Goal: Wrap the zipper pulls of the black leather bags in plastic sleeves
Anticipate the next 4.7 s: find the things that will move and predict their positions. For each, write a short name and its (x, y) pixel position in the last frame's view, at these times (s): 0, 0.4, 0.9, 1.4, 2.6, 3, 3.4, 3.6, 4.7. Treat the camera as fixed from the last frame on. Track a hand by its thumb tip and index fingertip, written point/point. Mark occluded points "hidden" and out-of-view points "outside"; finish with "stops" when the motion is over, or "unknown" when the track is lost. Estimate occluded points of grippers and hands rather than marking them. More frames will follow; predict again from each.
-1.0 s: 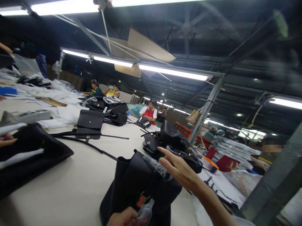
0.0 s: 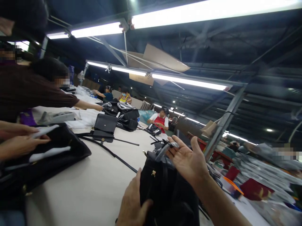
black leather backpack: (168, 195) (160, 198) (168, 196) (174, 198) stops
left hand: (144, 200)/(141, 168) (148, 174)/(152, 171) (149, 172)/(146, 176) (154, 178)/(153, 185) (158, 187)/(156, 199) (159, 187)/(156, 199) (158, 187)/(157, 199) (158, 189)/(157, 199) (155, 184)/(150, 194)
right hand: (192, 135)/(171, 134) (194, 145)/(172, 140) (192, 149)/(172, 149) outside outside outside outside outside unknown

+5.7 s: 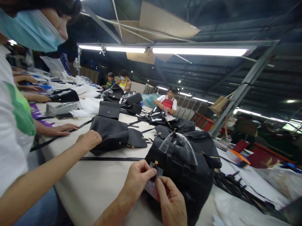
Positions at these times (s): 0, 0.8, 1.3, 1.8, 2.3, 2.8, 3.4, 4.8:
translucent plastic sleeve: (153, 182) (148, 187) (147, 187) (148, 184) (148, 185) (151, 180) (149, 190) hidden
left hand: (156, 170)/(150, 175) (153, 173)/(146, 171) (153, 172)/(147, 173) (154, 173)/(149, 181) (149, 177)/(147, 185) (149, 178)/(153, 188) (156, 175)/(148, 190) unknown
right hand: (157, 179)/(152, 179) (155, 177)/(151, 175) (153, 176)/(151, 180) (149, 182)/(150, 181) (152, 177)/(149, 181) (154, 174)/(150, 188) (155, 176)/(150, 187) outside

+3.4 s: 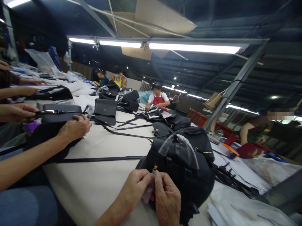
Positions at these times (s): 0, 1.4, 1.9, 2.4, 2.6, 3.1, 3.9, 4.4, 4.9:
translucent plastic sleeve: (150, 186) hidden (151, 175) (152, 180) (151, 176) (150, 177) (148, 180) (152, 177) (151, 176)
right hand: (156, 172)/(151, 183) outside unknown

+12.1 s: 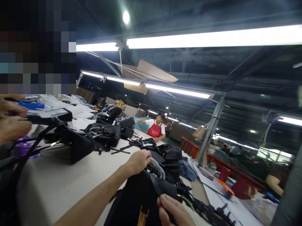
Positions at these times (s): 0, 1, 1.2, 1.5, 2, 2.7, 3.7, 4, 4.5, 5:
black leather backpack: (144, 201) (157, 199) (153, 201) (152, 201) (152, 205) (151, 210) (151, 205) (152, 207) (156, 205) (152, 213)
left hand: (152, 159)/(152, 161) (143, 178)/(151, 177) (142, 174)/(147, 176) (145, 186)/(144, 180) (142, 198)/(143, 198) (145, 211)/(149, 209) (149, 212)/(145, 206) (141, 202)/(136, 202) (140, 188)/(143, 195) (146, 193)/(145, 203)

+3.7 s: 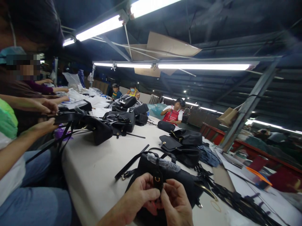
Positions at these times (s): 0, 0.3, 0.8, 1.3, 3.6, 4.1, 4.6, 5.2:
black leather backpack: (165, 187) (166, 189) (170, 188) (166, 193) stops
translucent plastic sleeve: hidden hidden hidden hidden hidden (154, 220) (148, 197) (149, 201)
left hand: (162, 193)/(158, 186) (153, 183)/(149, 182) (153, 170)/(156, 177) (159, 175)/(159, 184) (154, 192)/(149, 193) (148, 189)/(142, 199) stops
right hand: (161, 186)/(165, 183) (158, 193)/(163, 199) unknown

